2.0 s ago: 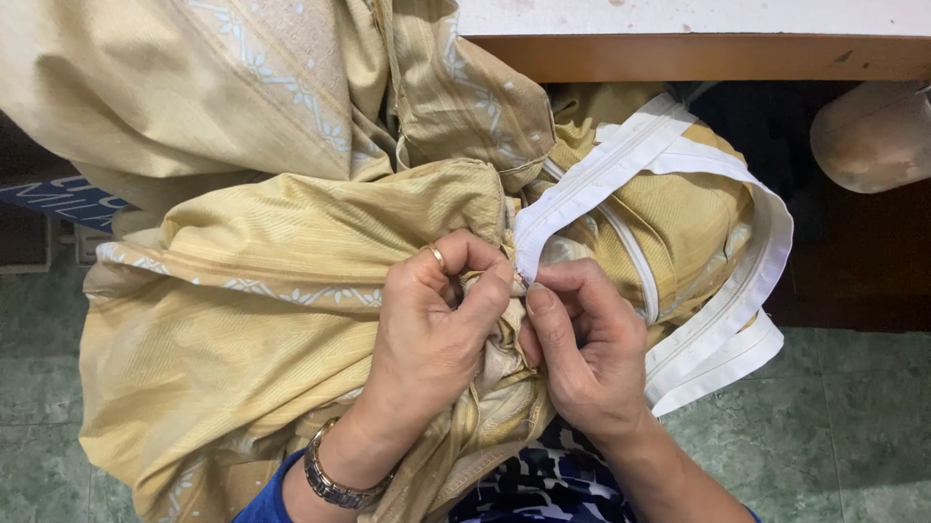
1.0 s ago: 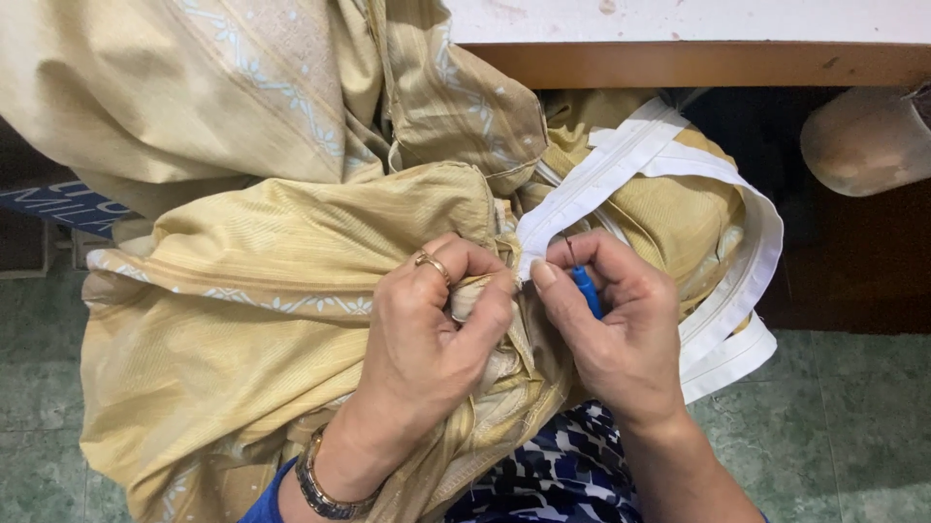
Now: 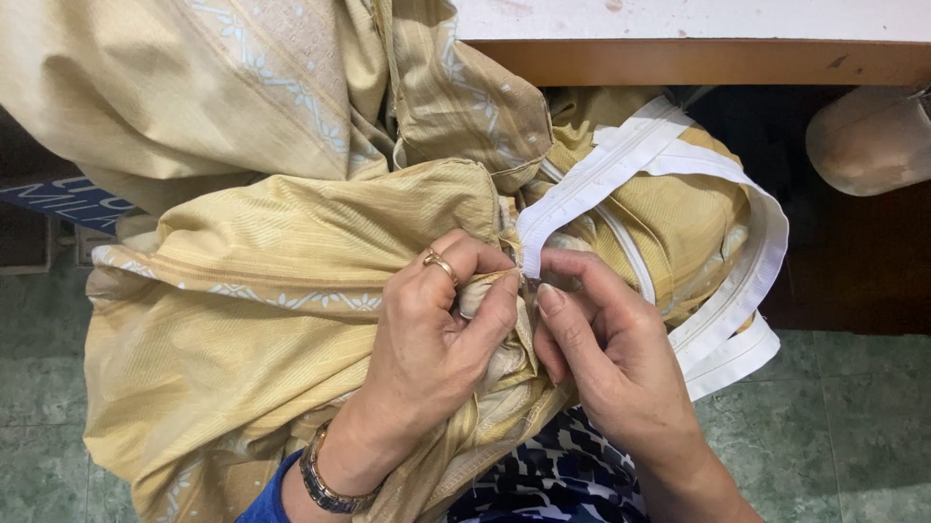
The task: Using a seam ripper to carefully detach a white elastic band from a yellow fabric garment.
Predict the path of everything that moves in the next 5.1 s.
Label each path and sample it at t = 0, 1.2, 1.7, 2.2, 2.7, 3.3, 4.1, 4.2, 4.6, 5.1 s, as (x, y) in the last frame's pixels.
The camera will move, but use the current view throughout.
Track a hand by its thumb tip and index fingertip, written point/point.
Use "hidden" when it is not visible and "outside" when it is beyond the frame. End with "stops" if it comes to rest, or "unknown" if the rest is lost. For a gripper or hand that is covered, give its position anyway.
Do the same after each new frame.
blue-handled seam ripper: (534, 288) (595, 285) (585, 287) (533, 289) (535, 290) (582, 337) (578, 329) (577, 329) (574, 326) (530, 282)
right hand: (544, 295)/(522, 270) (547, 265)/(531, 274) (537, 271)/(540, 281) (541, 294)/(518, 273) (543, 293)/(519, 276) (545, 315)/(518, 277) (539, 301)/(521, 271) (541, 299)/(520, 273) (537, 295)/(520, 272) (539, 288)/(530, 280)

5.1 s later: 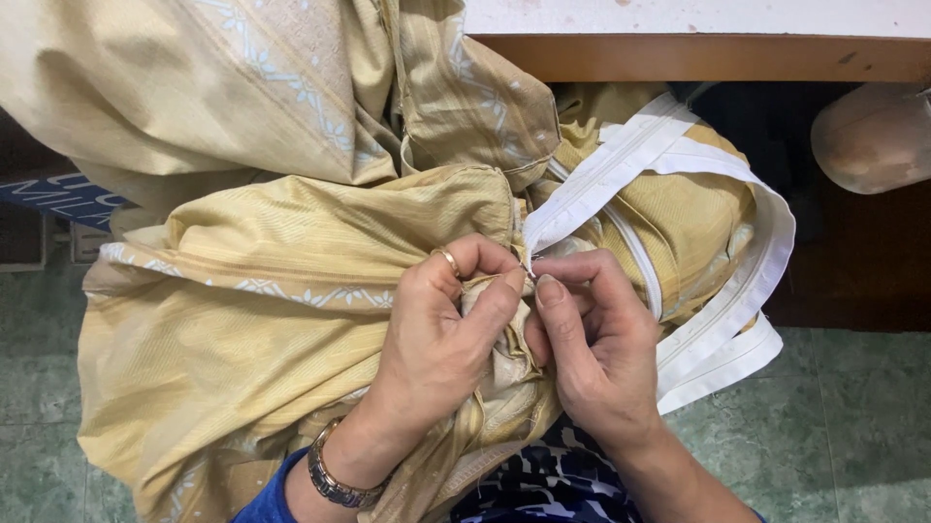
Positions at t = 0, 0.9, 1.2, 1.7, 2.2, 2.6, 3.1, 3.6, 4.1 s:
yellow patterned fabric garment: (337, 264) (332, 271) (329, 274) (326, 275) (328, 272) (328, 273) (325, 276) (324, 277) (329, 272)
blue-handled seam ripper: (535, 280) (581, 290) (585, 282) (538, 291) (533, 294) (529, 291) (590, 331) (587, 286) (592, 299)
left hand: (516, 272)/(520, 290) (517, 285)/(513, 300) (510, 284)/(507, 300) (512, 284)/(507, 283) (509, 285)/(507, 280) (508, 289)/(509, 289) (511, 297)/(514, 296) (506, 300)/(501, 294) (527, 279)/(503, 270)
right hand: (544, 286)/(536, 278) (532, 267)/(537, 293) (542, 267)/(548, 301) (549, 299)/(521, 285) (543, 304)/(518, 273) (537, 302)/(517, 286) (529, 307)/(528, 304) (523, 273)/(559, 326) (537, 286)/(554, 310)

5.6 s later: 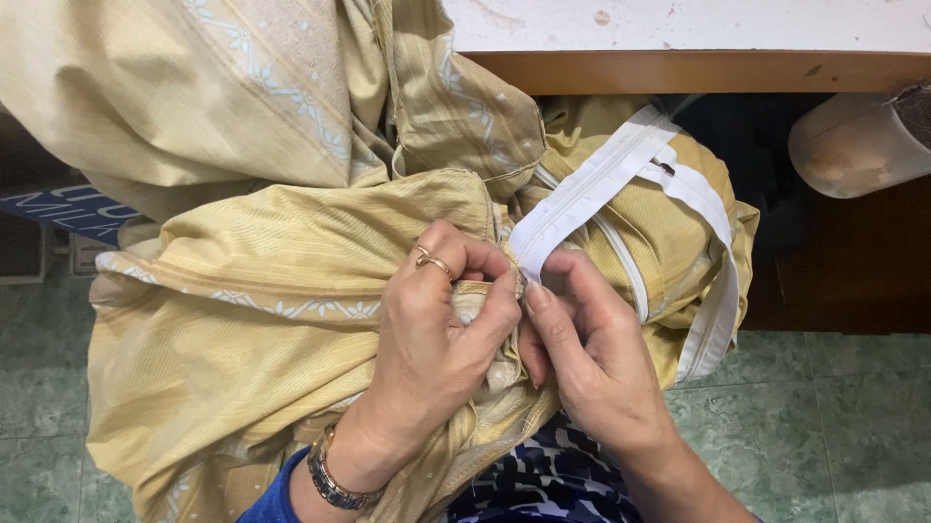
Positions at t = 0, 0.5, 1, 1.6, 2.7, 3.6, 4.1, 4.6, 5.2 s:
blue-handled seam ripper: hidden hidden hidden (522, 289) (576, 273) hidden hidden hidden hidden
right hand: (527, 291)/(513, 295) (527, 295)/(512, 283) (527, 294)/(509, 283) (530, 298)/(527, 299) (528, 253)/(538, 280) (560, 271)/(532, 268) (537, 292)/(524, 274) (540, 294)/(532, 268) (540, 290)/(532, 287)

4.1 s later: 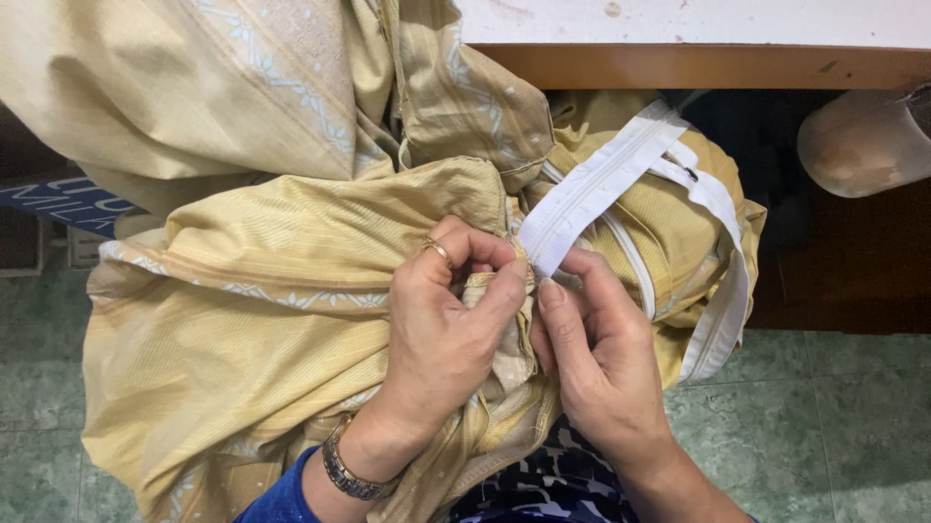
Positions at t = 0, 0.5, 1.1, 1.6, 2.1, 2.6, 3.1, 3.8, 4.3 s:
white zipper-like band: (631, 154) (629, 155) (627, 155) (631, 157) (625, 142) (613, 177) (621, 182) (626, 202) (601, 189)
blue-handled seam ripper: hidden hidden hidden hidden (535, 221) (604, 258) (609, 271) (598, 294) hidden
left hand: (519, 265)/(513, 277) (520, 269)/(510, 278) (520, 273)/(514, 281) (526, 278)/(517, 287) (515, 268)/(511, 279) (505, 274)/(507, 284) (530, 255)/(485, 267) (514, 284)/(481, 275) (500, 272)/(483, 271)
right hand: (544, 291)/(530, 272) (547, 293)/(538, 266) (547, 289)/(538, 285) (556, 271)/(550, 300) (555, 212)/(553, 270) (555, 237)/(549, 257) (561, 245)/(570, 286) (549, 265)/(555, 299) (538, 275)/(508, 280)

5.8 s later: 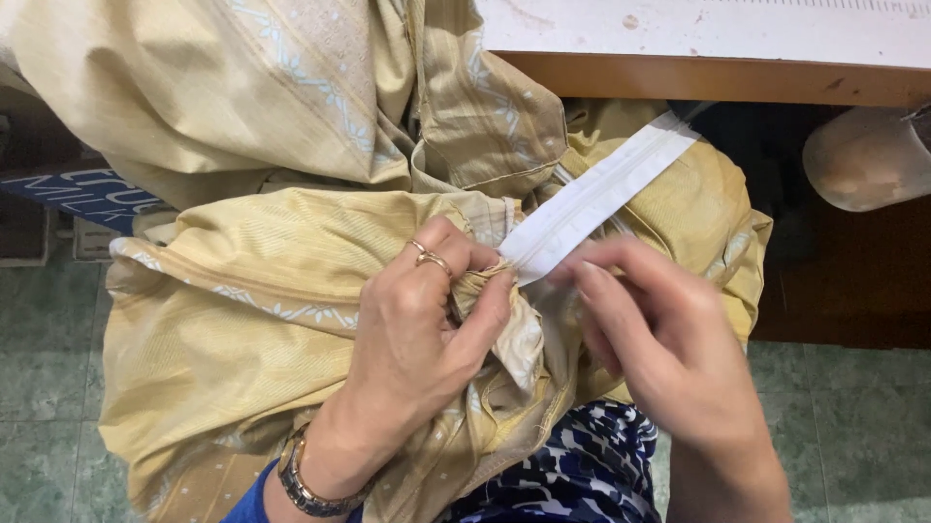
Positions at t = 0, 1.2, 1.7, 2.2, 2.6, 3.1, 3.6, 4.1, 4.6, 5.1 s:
white zipper-like band: (604, 192) (612, 190) (607, 197) (614, 197) (621, 182) (613, 195) stops
blue-handled seam ripper: hidden hidden (514, 280) (607, 293) (574, 250) (570, 281) (567, 311) (559, 308) (508, 267) (507, 268)
left hand: (503, 273)/(490, 267) (499, 287)/(493, 277) (490, 278)/(486, 275) (486, 274)/(488, 272) (492, 271)/(494, 267) (484, 261)/(478, 266) (482, 262)/(478, 263) stops
right hand: (579, 272)/(554, 290) (524, 255)/(500, 267) (517, 285)/(487, 251) (536, 292)/(519, 258) (515, 244)/(533, 275) (553, 244)/(502, 246) (519, 286)/(490, 250) (508, 278)/(484, 257) (511, 276)/(486, 284) (510, 276)/(487, 288)

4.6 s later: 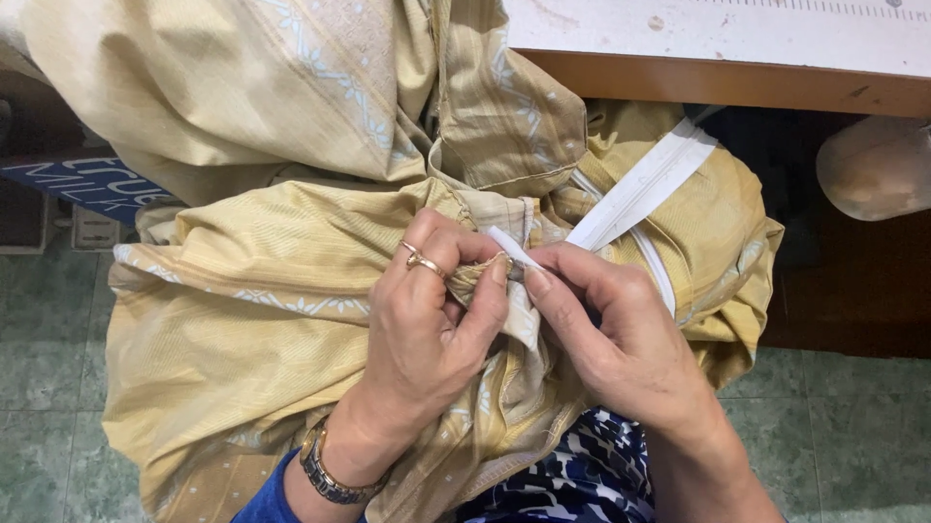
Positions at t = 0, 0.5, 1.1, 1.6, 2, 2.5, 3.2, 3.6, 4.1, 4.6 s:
blue-handled seam ripper: (524, 267) (523, 268) (531, 272) (539, 275) (542, 270) (581, 308) (552, 294) (537, 287) (528, 273) (521, 268)
left hand: (498, 263)/(489, 262) (496, 265)/(490, 260) (503, 267)/(501, 264) (505, 269)/(499, 264) (494, 261)/(494, 266) (495, 262)/(495, 263) (498, 265)/(493, 263) (524, 297)/(521, 282) (495, 263)/(486, 262) (493, 264)/(485, 266)
right hand: (528, 276)/(501, 284) (527, 277)/(501, 287) (522, 271)/(541, 319) (537, 228)/(528, 295) (543, 266)/(510, 238) (529, 275)/(505, 248) (524, 270)/(519, 294) (527, 228)/(538, 290) (530, 270)/(503, 240) (522, 278)/(505, 253)

